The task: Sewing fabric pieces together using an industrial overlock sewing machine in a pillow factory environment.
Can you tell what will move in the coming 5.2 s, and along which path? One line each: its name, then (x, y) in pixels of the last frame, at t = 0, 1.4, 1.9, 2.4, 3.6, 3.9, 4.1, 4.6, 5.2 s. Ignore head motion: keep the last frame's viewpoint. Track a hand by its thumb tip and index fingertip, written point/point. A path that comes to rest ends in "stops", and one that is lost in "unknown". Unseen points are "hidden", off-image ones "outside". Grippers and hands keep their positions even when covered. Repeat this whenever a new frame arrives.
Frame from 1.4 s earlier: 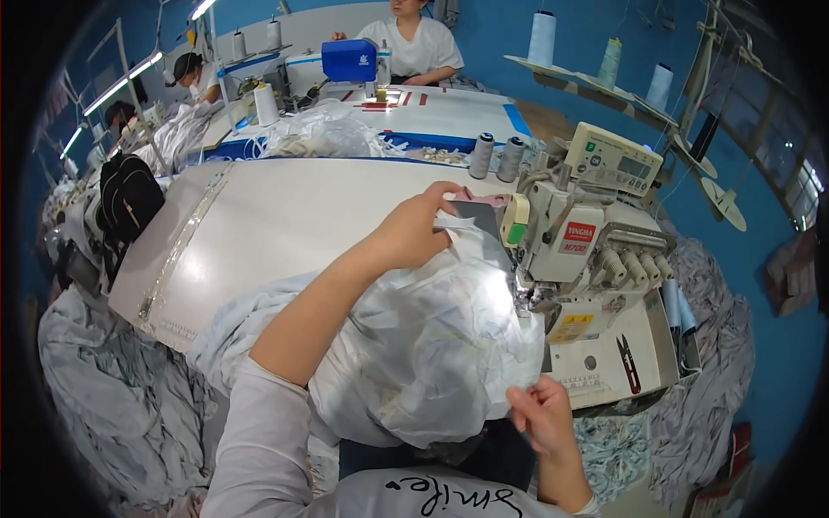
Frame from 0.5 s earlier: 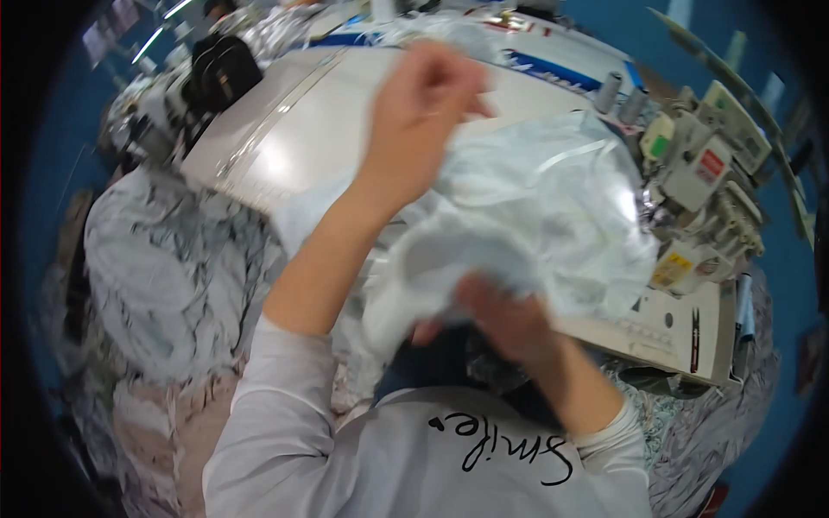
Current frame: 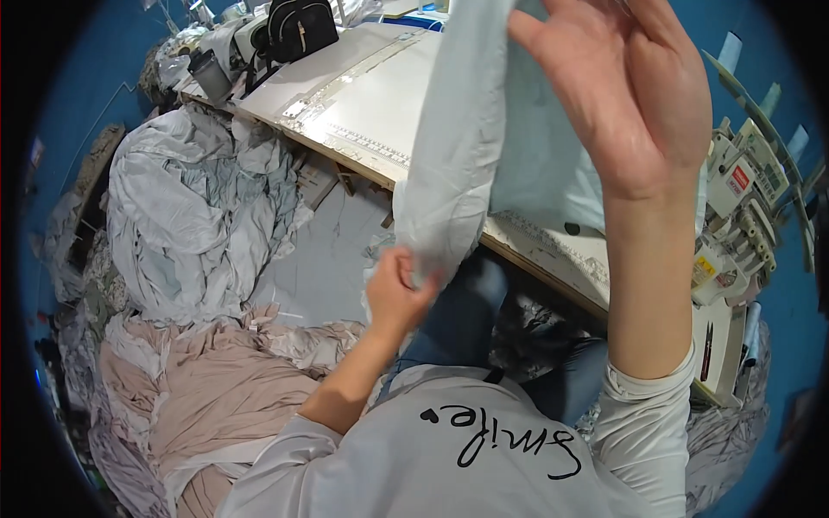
large pale blue-white fabric piece: (499, 142) (475, 155) (692, 275) (548, 288) (614, 241) (593, 237) (579, 228) (606, 205) (624, 167)
right hand: outside (386, 352)/(389, 325) unknown

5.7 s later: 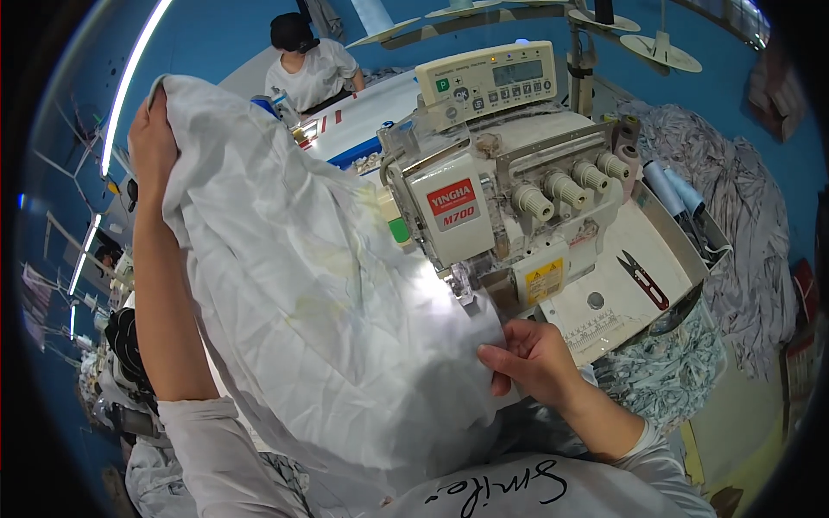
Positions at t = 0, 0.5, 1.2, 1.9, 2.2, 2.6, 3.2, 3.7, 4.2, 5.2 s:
large pale blue-white fabric piece: (324, 304) (378, 305) (345, 350) (356, 366) (358, 346) (357, 371) (327, 331) (363, 354) (367, 364) (354, 338)
left hand: (160, 88)/(167, 92) (283, 253)/(271, 217) (185, 259)/(184, 261) (206, 284)/(205, 276) (332, 400)/(306, 361) (227, 288)/(218, 288) (213, 197)/(198, 182) (259, 351)/(259, 348) (337, 390)/(319, 370) (199, 175)/(197, 162)

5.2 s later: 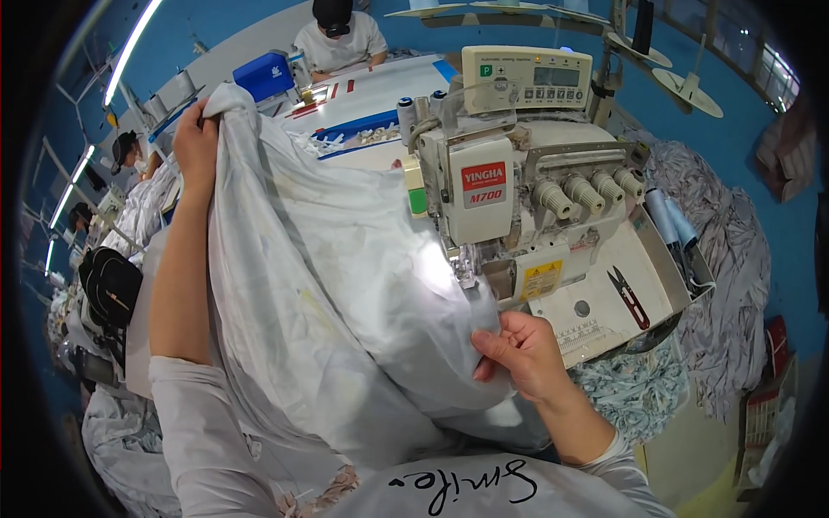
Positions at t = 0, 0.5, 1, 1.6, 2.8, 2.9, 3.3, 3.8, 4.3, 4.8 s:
large pale blue-white fabric piece: (343, 304) (314, 245) (376, 294) (362, 321) (359, 317) (322, 296) (325, 298) (328, 289) (314, 292) (278, 321)
left hand: (208, 113)/(210, 100) (186, 31)/(179, 26) (275, 215)/(284, 200) (259, 196)/(252, 201) (387, 242)/(387, 190) (452, 377)/(484, 299) (445, 339)/(472, 317) (439, 348)/(456, 339) (417, 300)/(446, 286) (377, 265)/(395, 251)
right hand: (479, 335)/(477, 340) (466, 333)/(465, 338) (474, 333)/(477, 348) (474, 336)/(481, 346) (478, 325)/(487, 345) (484, 326)/(488, 346) (493, 329)/(491, 343) (489, 331)/(496, 337) (486, 328)/(489, 307) (634, 308)/(644, 290)

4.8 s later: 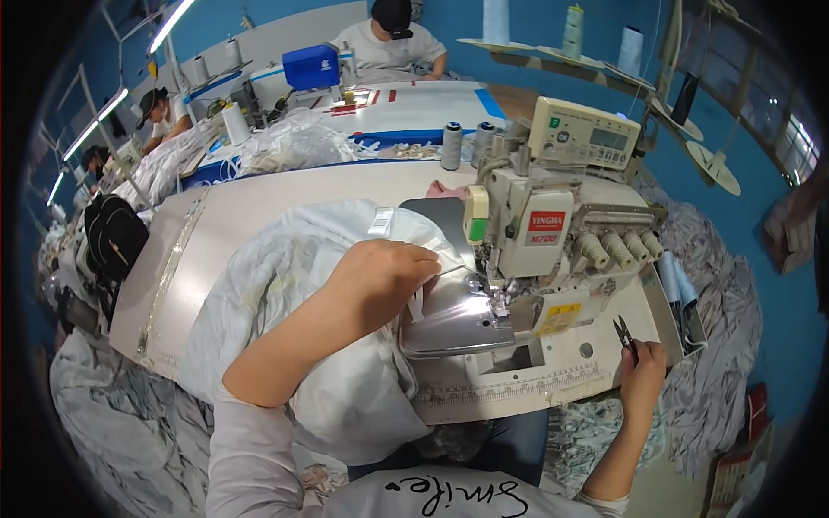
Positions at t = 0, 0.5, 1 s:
large pale blue-white fabric piece: (304, 317) (295, 327) (276, 340)
red-handled black thread snips: (627, 341) (565, 340) (481, 302)
left hand: (414, 280)/(433, 271) (400, 287)/(414, 279) (409, 299)/(411, 291)
right hand: (630, 355)/(642, 339) (582, 352)/(585, 330) (489, 318)/(504, 301)

